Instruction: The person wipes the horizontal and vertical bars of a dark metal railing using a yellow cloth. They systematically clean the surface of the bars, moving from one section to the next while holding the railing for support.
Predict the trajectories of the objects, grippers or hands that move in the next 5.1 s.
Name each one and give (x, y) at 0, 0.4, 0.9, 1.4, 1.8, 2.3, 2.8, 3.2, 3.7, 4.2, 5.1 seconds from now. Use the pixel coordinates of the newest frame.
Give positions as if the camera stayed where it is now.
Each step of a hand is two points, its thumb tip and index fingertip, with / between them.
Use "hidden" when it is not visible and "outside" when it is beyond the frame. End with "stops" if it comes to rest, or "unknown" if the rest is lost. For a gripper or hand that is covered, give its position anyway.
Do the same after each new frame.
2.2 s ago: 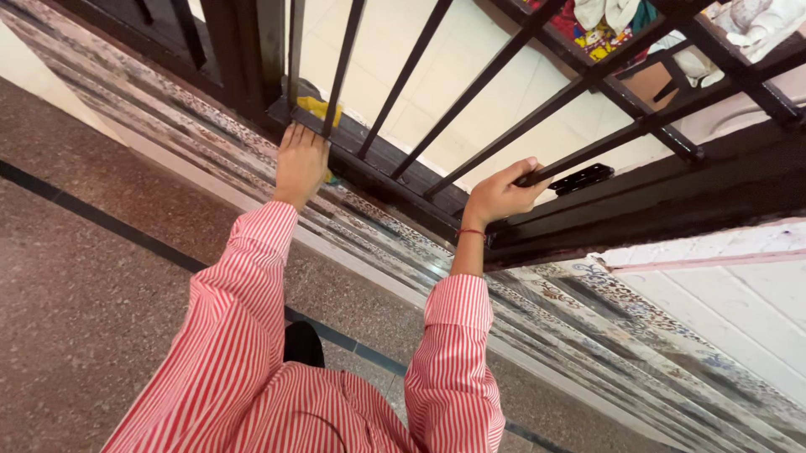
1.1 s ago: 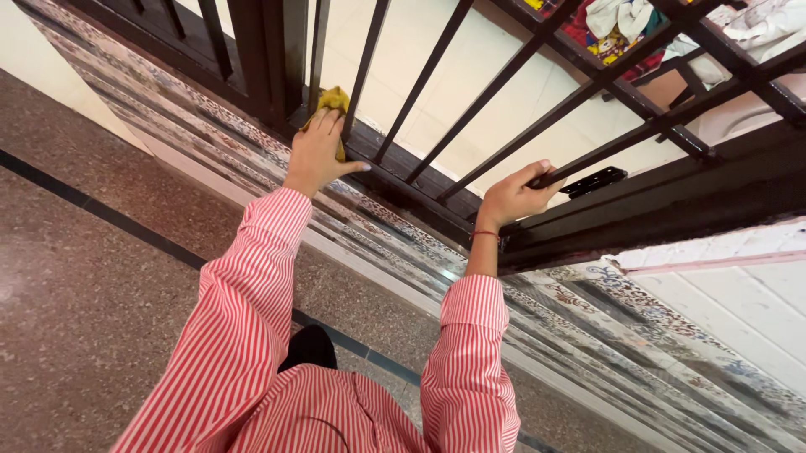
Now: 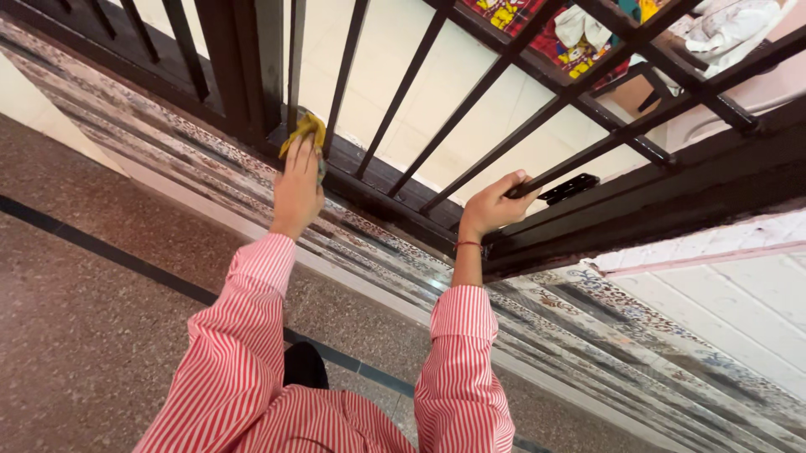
yellow cloth: (307, 130) (311, 124) (339, 161) (337, 149) (341, 143) (338, 174) (371, 184) (386, 169) (375, 169) (372, 192) (419, 206)
left hand: (313, 183)/(313, 143) (322, 167)/(323, 137) (354, 208)/(347, 176) (346, 194)/(346, 160) (349, 183)/(352, 154) (350, 214)/(340, 179) (387, 223)/(383, 193) (389, 198)/(391, 172) (381, 213)/(384, 174) (384, 215)/(379, 191) (418, 215)/(426, 203)

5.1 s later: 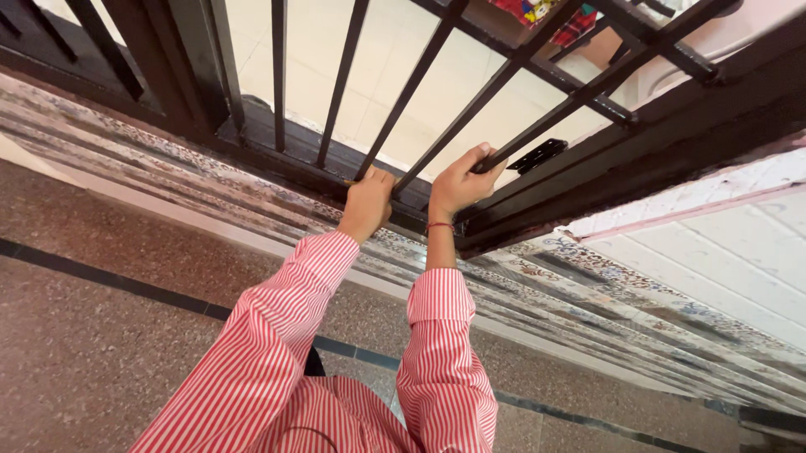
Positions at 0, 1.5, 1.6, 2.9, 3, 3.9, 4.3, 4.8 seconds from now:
yellow cloth: (384, 189) (379, 202) (380, 204) (422, 182) (422, 188) (411, 188) (412, 197) (461, 234)
left hand: (384, 197)/(391, 184) (371, 201)/(378, 194) (378, 201)/(383, 184) (408, 128)/(398, 74) (407, 127)/(397, 76) (405, 129)/(391, 77) stops
right hand: (486, 145)/(479, 151) (478, 144)/(471, 151) (461, 148)/(493, 138) (392, 196)/(410, 177) (390, 207)/(411, 187) (378, 208)/(407, 189) (393, 226)/(405, 202) (447, 243)/(469, 224)

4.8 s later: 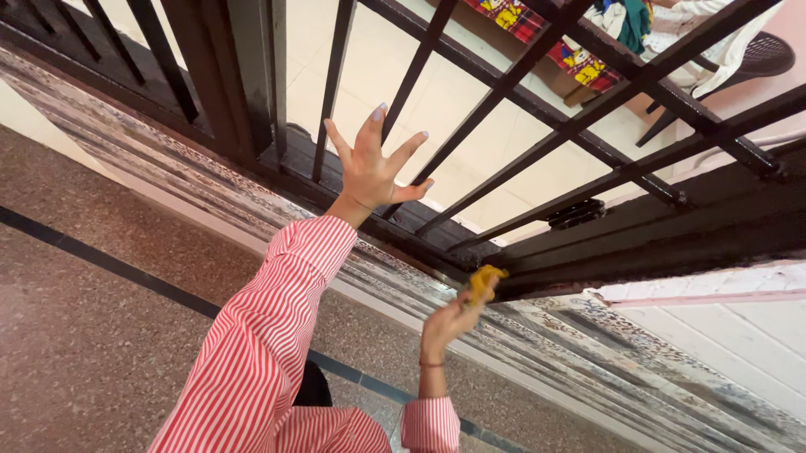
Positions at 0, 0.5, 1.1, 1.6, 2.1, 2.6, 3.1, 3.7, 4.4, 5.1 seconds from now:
yellow cloth: (481, 283) (463, 252) (439, 260) (436, 268) (438, 276) (509, 277) (552, 251) (517, 256) (547, 245) (633, 216)
right hand: (466, 290)/(491, 274) (433, 254)/(464, 237) (436, 256)/(462, 233) (429, 258)/(469, 240) (460, 266)/(464, 246) (533, 279)/(542, 277) (572, 249)/(601, 254) (503, 254)/(537, 253) (539, 270)/(578, 252) (649, 213)/(705, 212)

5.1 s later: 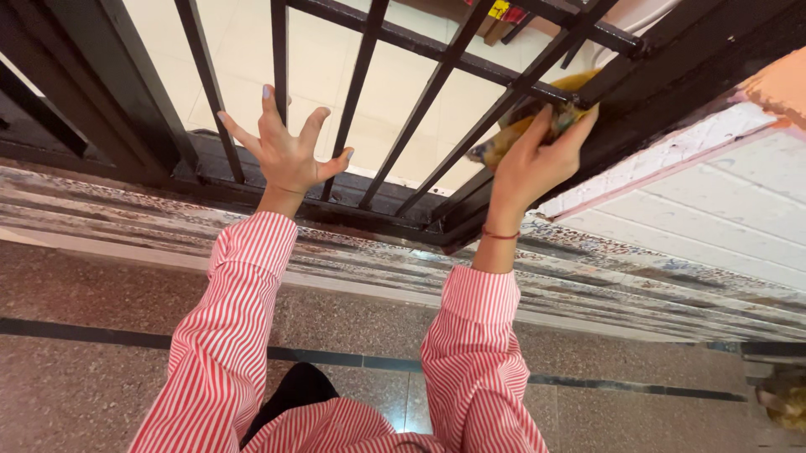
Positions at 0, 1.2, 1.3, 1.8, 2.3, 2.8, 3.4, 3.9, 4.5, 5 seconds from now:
yellow cloth: (535, 120) (475, 140) (506, 125) (456, 163) (431, 195) (504, 111) (422, 201) (485, 135) (476, 151) (430, 198)
right hand: (548, 112)/(594, 95) (484, 155)/(502, 142) (516, 136)/(538, 121) (468, 178)/(499, 166) (433, 202)/(454, 196) (537, 112)/(576, 97) (425, 214)/(446, 205) (484, 151)/(521, 139) (481, 155)/(526, 141) (426, 204)/(453, 200)

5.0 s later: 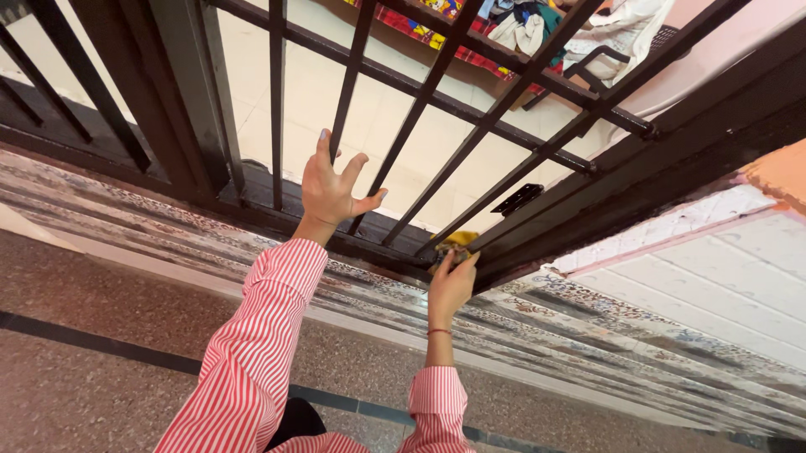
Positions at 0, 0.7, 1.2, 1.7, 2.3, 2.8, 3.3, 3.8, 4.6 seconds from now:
yellow cloth: (456, 245) (564, 176) (486, 214) (445, 252) (586, 159) (479, 233) (466, 270) (493, 285) (495, 281)
right hand: (452, 251)/(478, 250) (553, 184)/(597, 174) (489, 223)/(522, 213) (443, 259)/(471, 252) (580, 166)/(647, 171) (476, 234)/(510, 233) (452, 289)/(482, 258) (499, 295)/(507, 262) (512, 284)/(514, 263)

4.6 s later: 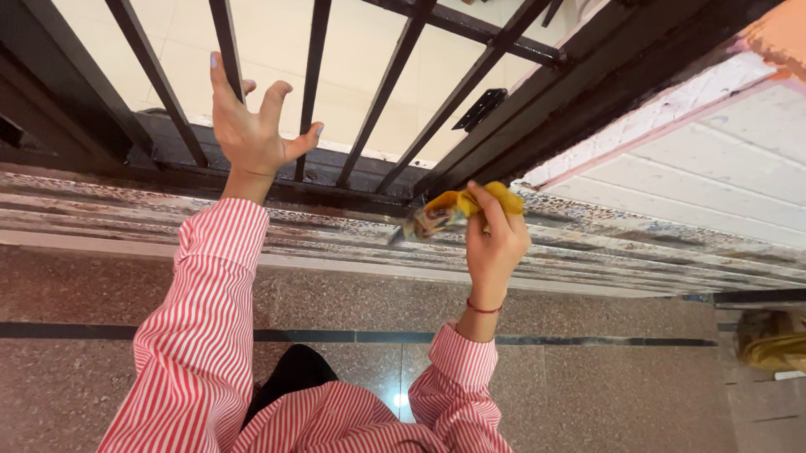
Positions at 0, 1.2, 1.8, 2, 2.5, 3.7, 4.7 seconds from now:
yellow cloth: (460, 208) (462, 217) (534, 114) (508, 120) (488, 128) (503, 102) (444, 152)
right hand: (479, 208)/(477, 185) (463, 205)/(458, 194) (516, 112)/(554, 89) (516, 134)/(568, 129) (511, 122)/(515, 119) (505, 104)/(546, 95) (433, 167)/(447, 161)

